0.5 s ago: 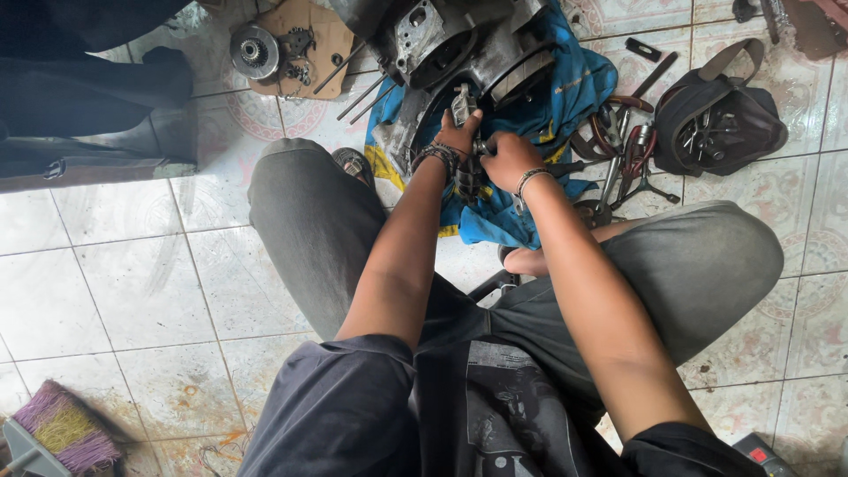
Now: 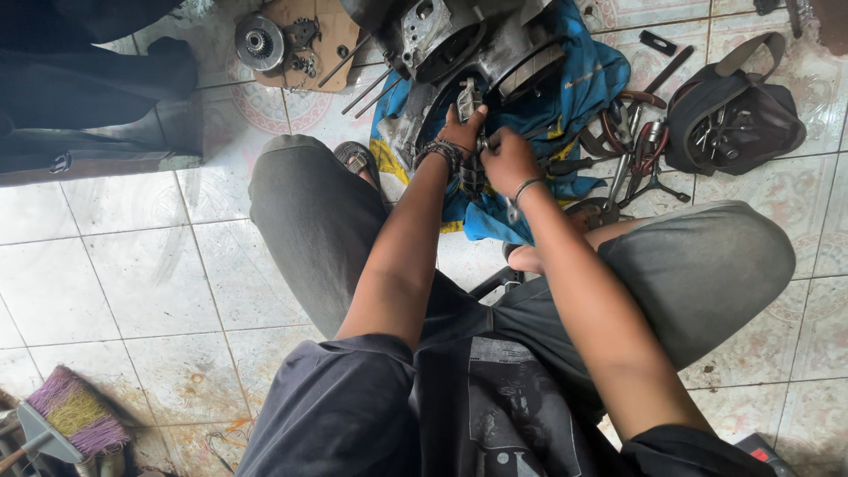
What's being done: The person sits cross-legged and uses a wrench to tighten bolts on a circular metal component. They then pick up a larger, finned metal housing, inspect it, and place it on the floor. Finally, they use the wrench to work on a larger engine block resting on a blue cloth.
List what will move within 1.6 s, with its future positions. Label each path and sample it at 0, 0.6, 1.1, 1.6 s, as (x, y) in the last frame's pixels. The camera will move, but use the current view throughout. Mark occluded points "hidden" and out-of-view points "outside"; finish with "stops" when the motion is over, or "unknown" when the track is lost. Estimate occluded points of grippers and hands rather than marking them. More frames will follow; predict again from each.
silver metal wrench: (501, 179) (499, 160) (505, 185) (529, 176)

